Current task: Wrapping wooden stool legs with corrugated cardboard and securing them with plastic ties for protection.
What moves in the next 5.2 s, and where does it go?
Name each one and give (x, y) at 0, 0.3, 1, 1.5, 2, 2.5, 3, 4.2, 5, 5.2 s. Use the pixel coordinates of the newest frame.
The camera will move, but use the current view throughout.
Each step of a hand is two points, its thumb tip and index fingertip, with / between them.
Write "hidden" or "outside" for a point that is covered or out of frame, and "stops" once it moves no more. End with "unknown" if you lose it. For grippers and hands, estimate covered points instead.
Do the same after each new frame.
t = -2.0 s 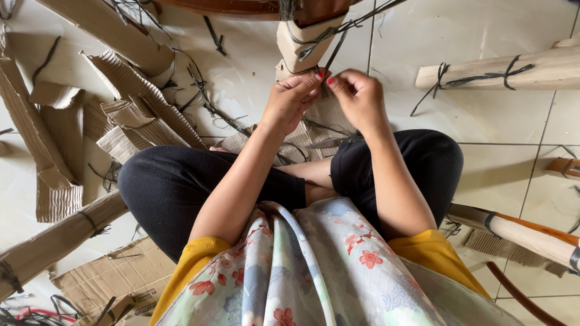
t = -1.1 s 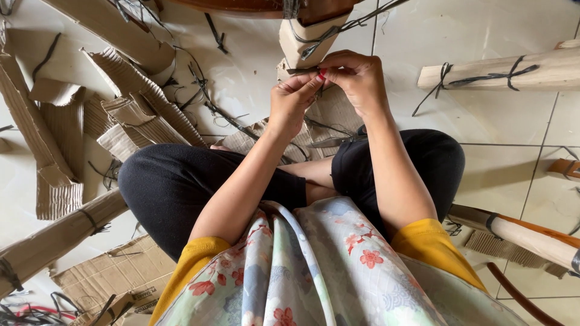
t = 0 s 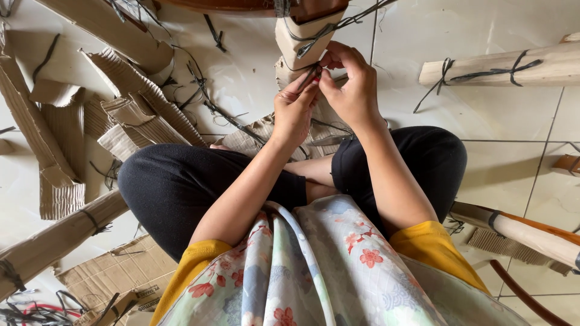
black plastic tie: (314, 69) (315, 69) (316, 67) (317, 67) (296, 68) stops
black plastic tie: (227, 117) (227, 117) (227, 117) (227, 117) (227, 117) (227, 117) (204, 99) (278, 99) (231, 102) (198, 115)
left hand: (315, 84)/(318, 71) (315, 86)/(318, 73) (318, 86)/(320, 71) (315, 88)/(317, 73) (300, 129)/(308, 113) (297, 162)/(297, 169) (300, 179)/(296, 188) (292, 109)/(299, 113) (206, 88)/(210, 75) (166, 85)/(162, 78)
right hand: (326, 73)/(325, 43) (326, 73)/(330, 50) (331, 64)/(333, 50) (332, 56)/(349, 45) (331, 67)/(343, 48) (269, 131)/(265, 127) (243, 120)/(242, 115) (320, 86)/(313, 93) (342, 132)/(342, 130) (335, 120)/(336, 125)

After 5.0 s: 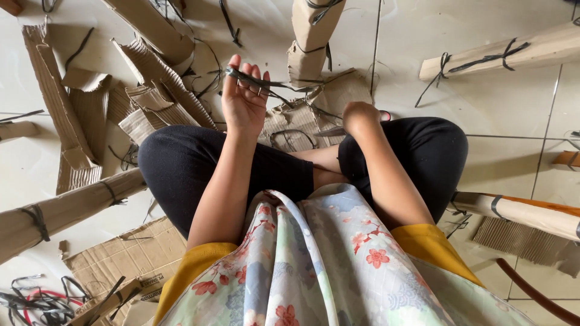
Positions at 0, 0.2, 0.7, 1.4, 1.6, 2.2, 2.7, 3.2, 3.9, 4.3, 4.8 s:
black plastic tie: (254, 81) (223, 90) (288, 102) (383, 51) (368, 52) (373, 42) (328, 62) (286, 68) (307, 86) (305, 93) (307, 93)
left hand: (230, 70)/(235, 58) (195, 64)/(193, 54) (276, 82)/(298, 69) (312, 109)/(319, 96) (294, 89)/(298, 79) (280, 86)/(281, 70) (281, 74)/(256, 54) (261, 79)/(266, 82) (302, 92)/(304, 86) (300, 88)/(302, 88) (307, 96)/(317, 88)
right hand: (355, 126)/(355, 125) (347, 115)/(349, 121) (324, 99)/(323, 83) (374, 65)/(366, 68) (356, 62)/(356, 58) (372, 43)/(365, 36) (334, 54)/(325, 57) (331, 66)/(324, 60) (327, 92)/(320, 88) (315, 99)/(311, 101) (315, 109)/(312, 112)

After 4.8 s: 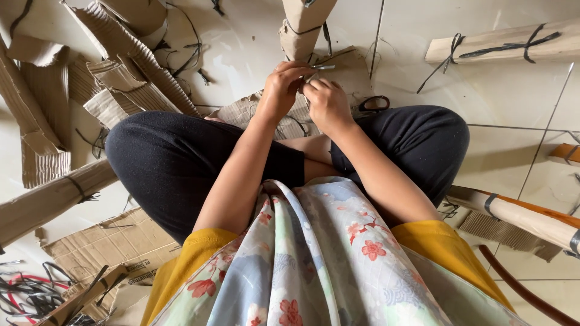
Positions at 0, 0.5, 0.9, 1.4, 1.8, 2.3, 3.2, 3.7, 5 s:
black plastic tie: (304, 76) (303, 68) (294, 73) (297, 72) (292, 71) (298, 57) (303, 55) (294, 63) (297, 68)
left hand: (304, 78)/(316, 70) (299, 72)/(299, 64) (286, 62)/(287, 59) (292, 72)/(296, 77) (279, 69)/(289, 79) (266, 55)/(276, 61) (293, 63)/(290, 60) (284, 59)/(285, 61) (291, 66)/(294, 63)
right hand: (312, 93)/(308, 96) (308, 74)/(310, 64) (303, 74)/(297, 75) (300, 77)/(296, 79) (302, 77)/(301, 76) (322, 57)/(321, 57) (321, 69)/(318, 66) (304, 81)/(303, 82) (296, 91)/(293, 90)

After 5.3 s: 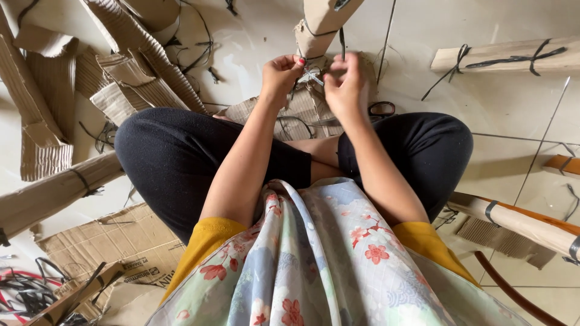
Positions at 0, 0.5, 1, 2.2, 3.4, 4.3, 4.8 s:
black plastic tie: (308, 69) (303, 63) (305, 61) stops
right hand: (331, 75)/(338, 58) (304, 66)/(307, 65) (305, 68)/(310, 62) (308, 63)/(304, 64) (309, 69)/(317, 62) (313, 70)/(317, 70) (324, 68)/(329, 74)

